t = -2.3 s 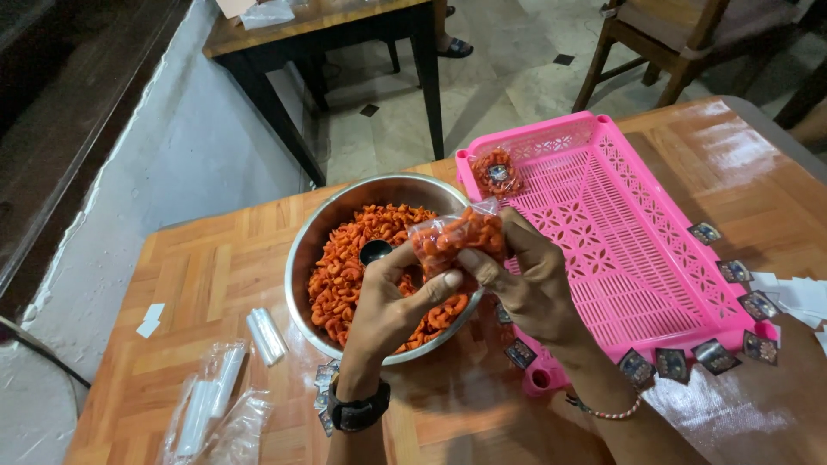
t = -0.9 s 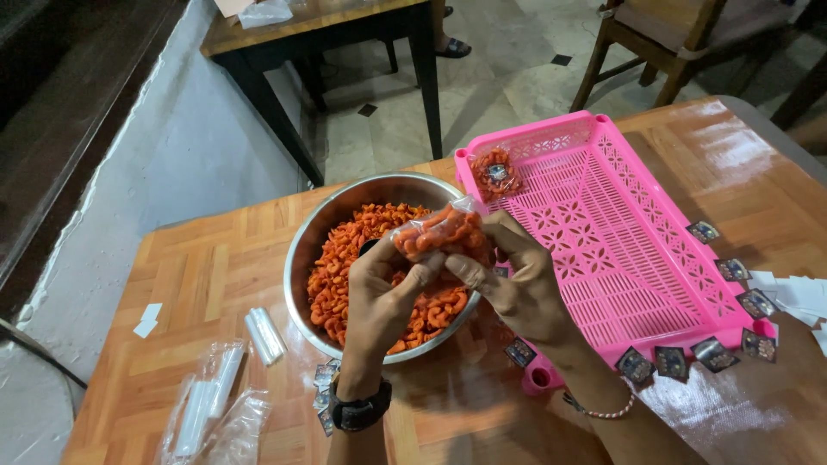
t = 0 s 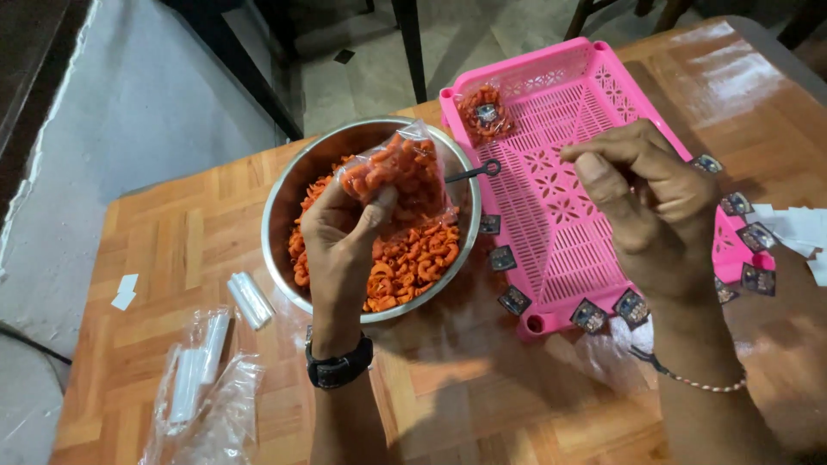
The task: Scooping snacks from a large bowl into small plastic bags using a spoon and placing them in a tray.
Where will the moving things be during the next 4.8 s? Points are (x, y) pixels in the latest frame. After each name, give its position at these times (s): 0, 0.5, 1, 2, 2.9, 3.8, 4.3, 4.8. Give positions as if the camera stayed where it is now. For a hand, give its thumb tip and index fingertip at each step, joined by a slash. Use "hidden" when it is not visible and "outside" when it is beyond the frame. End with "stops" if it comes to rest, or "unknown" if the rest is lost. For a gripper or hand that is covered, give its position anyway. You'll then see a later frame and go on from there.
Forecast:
clear bag filled with orange snacks: (401, 178) (419, 195) (427, 195) (437, 190) (435, 189) (437, 183) (433, 184) (442, 189)
small dark label sticker: (589, 315) (589, 315) (588, 322) (444, 192) (439, 193) (442, 196) hidden hidden
left hand: (388, 193)/(390, 166) (407, 200)/(410, 174) (415, 201)/(420, 180) (432, 190)/(432, 166) (427, 184)/(433, 168) (431, 179)/(438, 164) (433, 189)/(429, 159) (431, 200)/(428, 162)
right hand: (589, 167)/(569, 155) (587, 312)/(580, 286) (599, 316)/(591, 310) (459, 191)/(458, 190) (452, 187)/(455, 182) (445, 186)/(457, 183) (442, 185)/(462, 166) (426, 198)/(441, 187)

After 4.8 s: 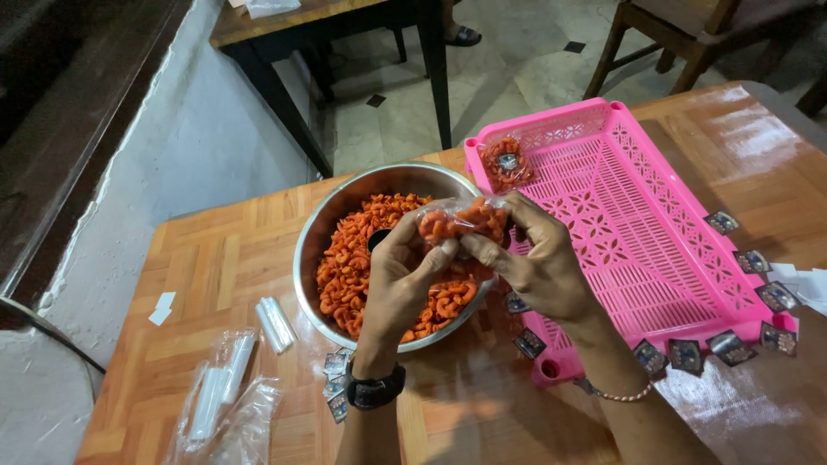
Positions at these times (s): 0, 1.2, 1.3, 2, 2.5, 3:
clear bag filled with orange snacks: (464, 231) (442, 253) (456, 258) (569, 151) (558, 141) (552, 149)
small dark label sticker: hidden hidden hidden (565, 154) (553, 144) (547, 148)
left hand: (454, 241)/(452, 206) (444, 279)/(441, 236) (448, 290)/(446, 225) (415, 264)/(421, 230) (398, 261)/(405, 231) (397, 260)/(402, 232)
right hand: (449, 239)/(464, 230) (436, 283)/(443, 261) (449, 284)/(459, 262) (564, 155)/(573, 146) (553, 143)/(553, 138) (546, 149)/(558, 150)

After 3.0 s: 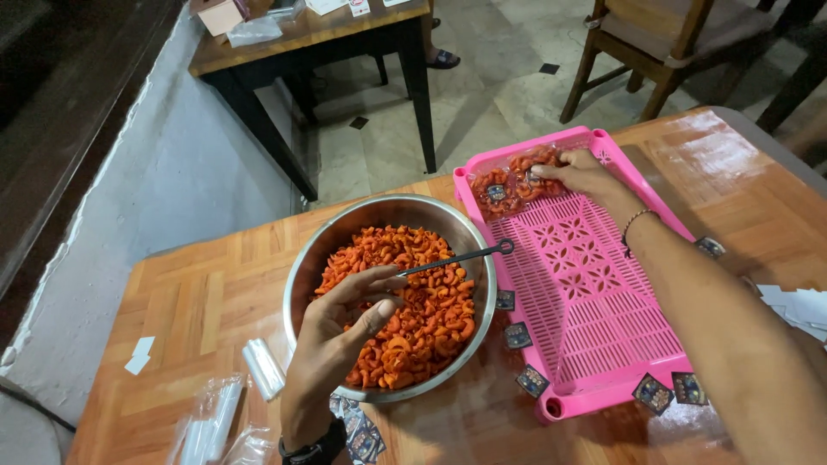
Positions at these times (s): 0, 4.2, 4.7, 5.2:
right hand: (532, 174)/(543, 174) outside outside outside

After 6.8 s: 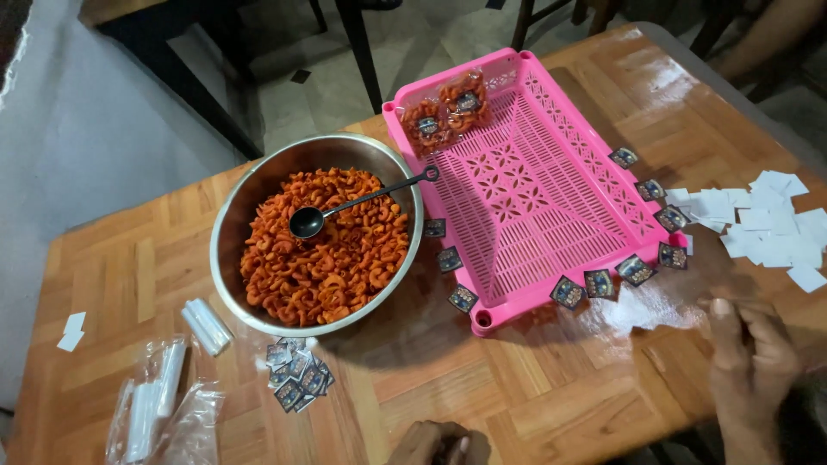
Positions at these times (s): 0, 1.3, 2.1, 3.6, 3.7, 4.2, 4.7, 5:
empty clear plastic bag: hidden hidden (129, 441) (380, 211) (381, 210) (396, 193) (370, 234) (312, 226)
left hand: (461, 438)/(464, 435) outside/(198, 460) outside (325, 211)/(352, 202) (330, 213)/(348, 194) (348, 215)/(365, 199) (316, 211)/(329, 194) (242, 217)/(254, 202)
right hand: (724, 301)/(711, 310) (475, 441)/(485, 438) (467, 424)/(482, 427) (407, 206)/(400, 212) (410, 208)/(405, 214) (434, 191)/(430, 192) (406, 227)/(405, 233) (399, 283)/(392, 281)

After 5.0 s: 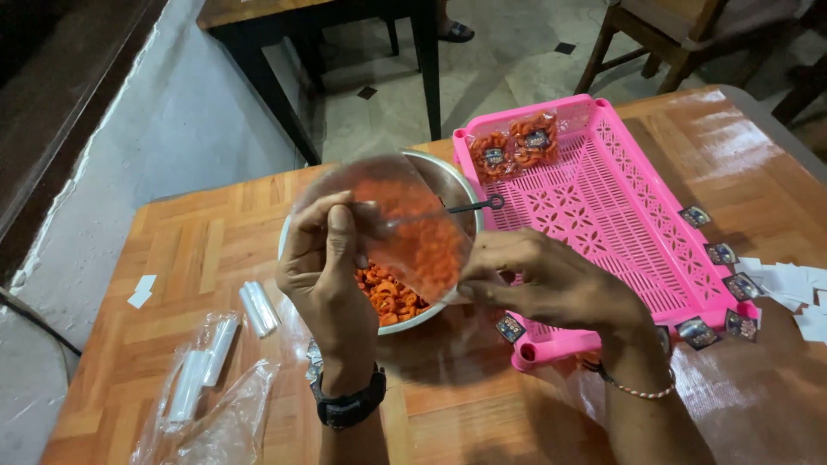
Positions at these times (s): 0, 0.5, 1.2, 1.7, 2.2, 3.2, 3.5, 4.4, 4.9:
empty clear plastic bag: (394, 230) (494, 191) (470, 323) (472, 297) (482, 312) (487, 306) (487, 306) (467, 307) (464, 313)
left hand: (339, 212)/(350, 201) (419, 243)/(425, 235) (490, 295)/(493, 253) (456, 248)/(457, 246) (472, 253)/(481, 244) (457, 237)/(465, 231) (447, 231)/(440, 192) (467, 240)/(470, 245) (461, 238)/(468, 260)
right hand: (463, 296)/(454, 294) (608, 166)/(601, 185) (505, 289)/(501, 285) (511, 254)/(504, 251) (504, 251)/(510, 257) (501, 244)/(506, 254) (486, 244)/(486, 244) (489, 239)/(482, 220) (487, 245)/(501, 254)

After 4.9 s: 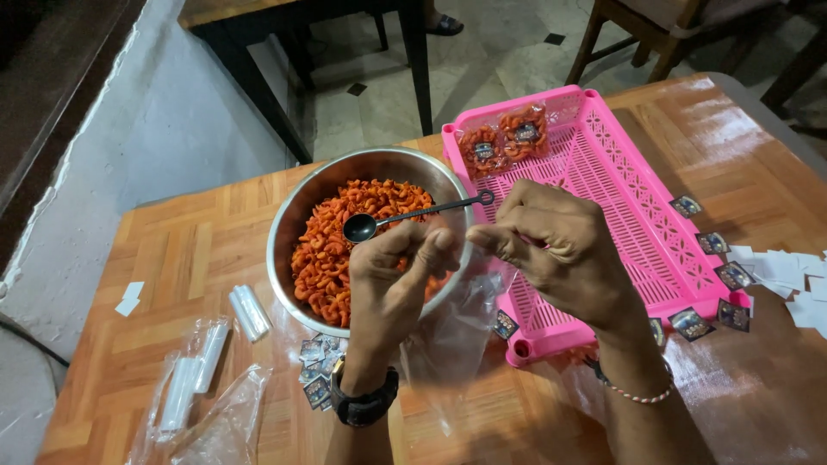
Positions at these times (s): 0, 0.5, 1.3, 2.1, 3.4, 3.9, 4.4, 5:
empty clear plastic bag: (452, 313) (442, 308) (441, 307) (447, 303) (443, 302) (440, 302) (448, 285) (480, 265)
left hand: (447, 236)/(455, 258) (447, 236)/(451, 214) (445, 236)/(441, 242) (447, 230)/(433, 217) (442, 230)/(450, 217) (443, 230)/(449, 220) (414, 218)/(413, 207) (446, 221)/(452, 208)
right hand: (473, 242)/(488, 251) (477, 238)/(455, 218) (455, 265)/(485, 262) (468, 233)/(470, 239) (471, 237)/(458, 202) (463, 232)/(453, 213) (438, 254)/(422, 208) (474, 200)/(476, 229)

